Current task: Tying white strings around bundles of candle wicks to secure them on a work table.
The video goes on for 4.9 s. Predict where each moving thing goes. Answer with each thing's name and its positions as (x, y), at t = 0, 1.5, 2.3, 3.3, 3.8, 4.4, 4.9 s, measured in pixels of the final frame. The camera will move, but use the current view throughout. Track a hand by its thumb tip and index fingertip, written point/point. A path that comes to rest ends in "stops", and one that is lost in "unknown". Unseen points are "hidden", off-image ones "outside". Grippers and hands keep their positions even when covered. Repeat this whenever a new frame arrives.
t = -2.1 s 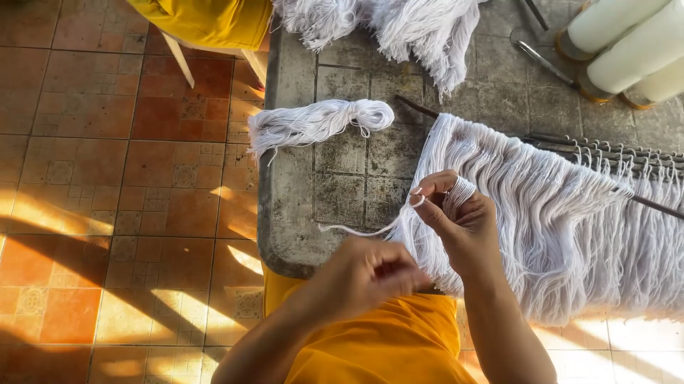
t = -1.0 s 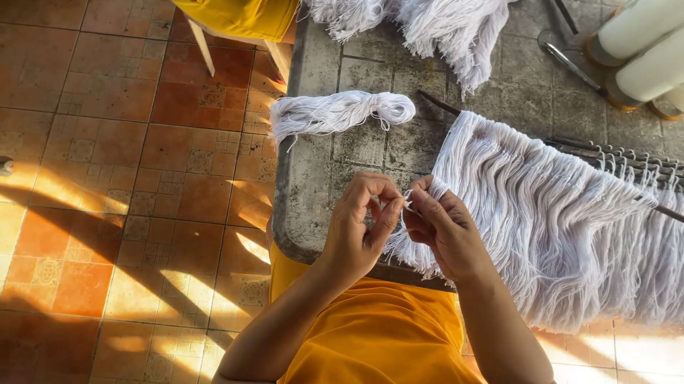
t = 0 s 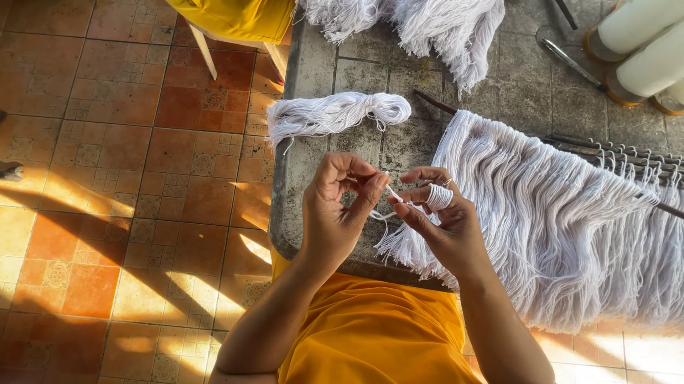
small bunch of looped white wicks: (439, 198) (438, 213) (425, 194) (438, 179) (431, 185) (462, 193) (457, 198)
left hand: (382, 177)/(369, 173) (394, 192)/(398, 186) (387, 209)/(385, 202) (400, 191)/(402, 194) (413, 181)/(408, 182) (431, 238)/(407, 167) (413, 213)/(399, 236)
right hand: (392, 211)/(393, 199) (406, 192)/(405, 189) (383, 203)/(389, 195) (422, 192)/(420, 195) (429, 176)/(405, 202) (515, 156)/(487, 160) (515, 178)/(503, 189)

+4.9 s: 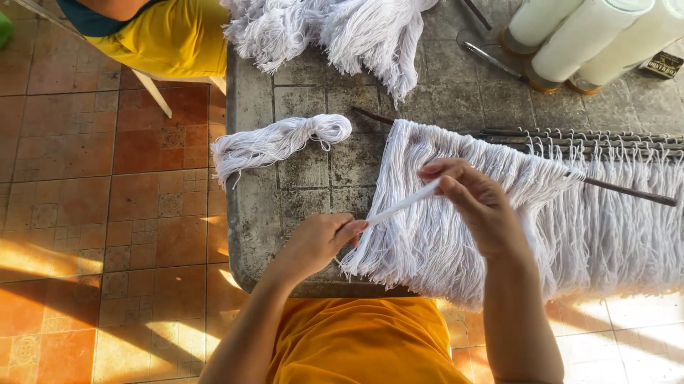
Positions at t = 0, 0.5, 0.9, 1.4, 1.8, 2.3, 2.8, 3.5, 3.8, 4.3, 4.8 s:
tied bundle of white strings: (280, 141) (280, 141) (280, 141) (280, 141) (280, 141) (280, 141) (280, 141) (281, 171) (271, 177) stops
small bunch of looped white wicks: (398, 207) (368, 208) (343, 190) (340, 190) (348, 201) (386, 188) (378, 209) hidden hidden hidden hidden
left hand: (362, 227)/(355, 251) (401, 180)/(398, 173) (323, 142)/(324, 137) (326, 128)/(322, 127) (387, 151)/(381, 148) (385, 222)/(395, 193) (366, 318)/(382, 314) (312, 183)/(313, 170) (299, 186)/(307, 163) (302, 188)/(307, 187) (298, 188)/(305, 175)
right hand: (444, 180)/(437, 192) (412, 158)/(409, 171) (426, 149)/(424, 130) (424, 164)/(423, 148) (417, 162)/(416, 145) (426, 142)/(419, 117) (375, 163)/(362, 146) (371, 196)/(373, 187) (350, 191)/(347, 185) (329, 187)/(326, 178) (334, 182)/(333, 175)

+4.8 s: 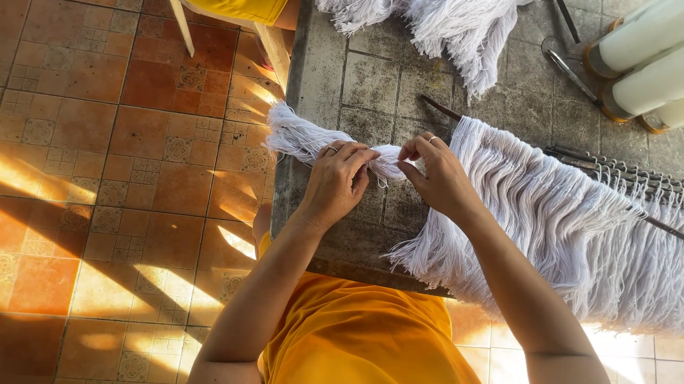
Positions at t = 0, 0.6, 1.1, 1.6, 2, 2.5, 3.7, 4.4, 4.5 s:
tied bundle of white strings: (338, 149) (340, 145) (340, 134) stops
white wick string: hidden (409, 184) (418, 239) (431, 202) (416, 187) (421, 187) (421, 182) (415, 185) (425, 188)
left hand: (363, 167)/(376, 155) (368, 160)/(375, 149) (425, 165)/(457, 173) (391, 219)/(392, 221) (343, 191)/(338, 195) (340, 198)/(345, 188) (332, 174)/(325, 176) (339, 191)/(332, 193) (344, 193)/(337, 197)
right hand: (400, 168)/(402, 161) (438, 208)/(439, 206) (464, 203)/(466, 191) (474, 193)/(472, 193) (492, 179)/(490, 172) (498, 180)/(501, 170) (504, 184)/(509, 180) (424, 203)/(422, 184) (385, 208)/(382, 189)

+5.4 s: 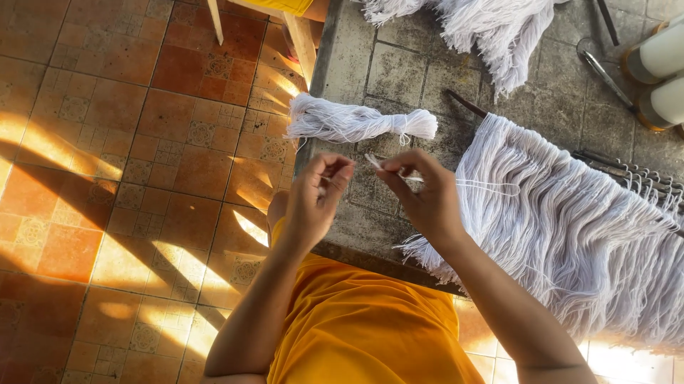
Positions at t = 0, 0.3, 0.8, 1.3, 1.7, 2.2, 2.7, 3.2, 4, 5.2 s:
white wick string: (433, 181) (439, 191) (462, 155) (430, 186) (412, 186) (424, 225) (458, 192) (454, 189) (443, 201) (440, 205)
left hand: (348, 173)/(352, 172) (394, 183)/(395, 176) (391, 185)/(404, 187) (411, 178)/(417, 178) (432, 222)/(430, 229) (450, 204)/(450, 204) (451, 197)/(450, 197) (451, 193)/(452, 193) (428, 187)/(431, 193) (431, 198)/(434, 197)
right hand: (379, 172)/(386, 170) (398, 193)/(413, 188) (523, 120)/(543, 132) (429, 198)/(424, 170) (422, 199)/(417, 195) (445, 212)/(452, 202) (448, 194)/(453, 188) (455, 191)/(451, 194) (459, 203)/(447, 204) (443, 217)/(439, 223)

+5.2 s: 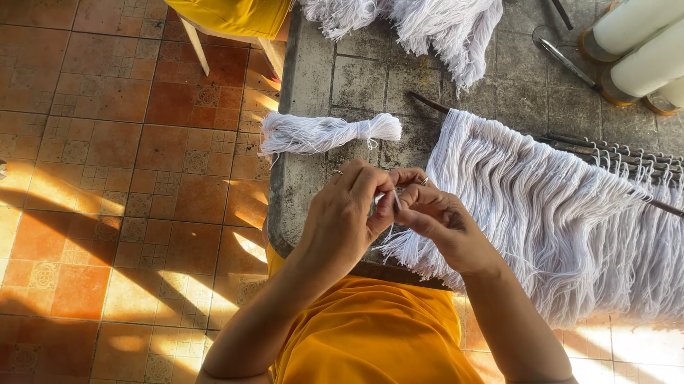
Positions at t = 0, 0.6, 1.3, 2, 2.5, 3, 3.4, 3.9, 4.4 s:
white wick string: (397, 199) (423, 186) (418, 188) (417, 188) (505, 132) (381, 169) (393, 170) (401, 171) (413, 178)
white wick string: hidden hidden hidden hidden hidden hidden (372, 134) (390, 145) (389, 153)
left hand: (386, 194)/(387, 193) (429, 205)/(424, 192) (420, 193)/(411, 183) (408, 207)/(409, 202) (359, 150)/(359, 148) (336, 127)/(345, 125) (337, 133)/(348, 129) (350, 140)/(356, 136) (347, 132)/(358, 111)
right hand: (402, 211)/(401, 217) (437, 180)/(389, 179) (433, 181)/(397, 155) (434, 170)/(394, 157) (516, 106)/(494, 135) (368, 150)/(374, 138) (383, 143)/(389, 145) (412, 153)/(416, 149) (486, 262)/(465, 255)

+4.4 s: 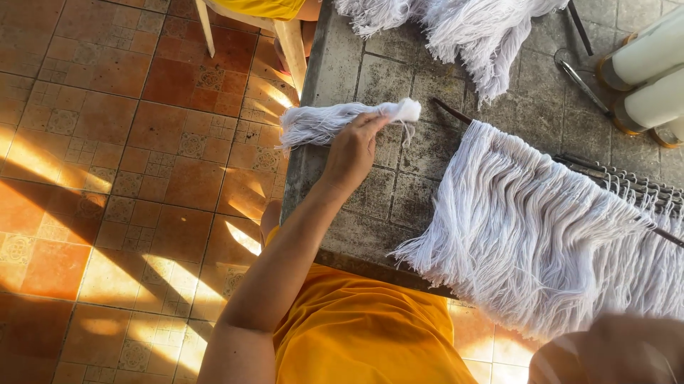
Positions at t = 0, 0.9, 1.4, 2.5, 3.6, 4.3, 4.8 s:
white wick string: (435, 185) (459, 201) (454, 200) (558, 138) (427, 159) (498, 205) (486, 191)
white wick string: (414, 157) (413, 173) (391, 173) (415, 148) (394, 189) (395, 213) (399, 222)
left hand: (372, 132)/(386, 112) (321, 161)/(328, 155) (348, 163)/(341, 167) (334, 165)/(338, 164) (379, 187)/(379, 182) (406, 209)/(412, 205) (439, 207)/(431, 198)
right hand: (536, 276)/(519, 267) (467, 180)/(478, 163) (383, 184)/(386, 180) (512, 125)/(522, 136) (403, 185)/(393, 168) (423, 232)/(423, 226) (433, 216)/(439, 204)

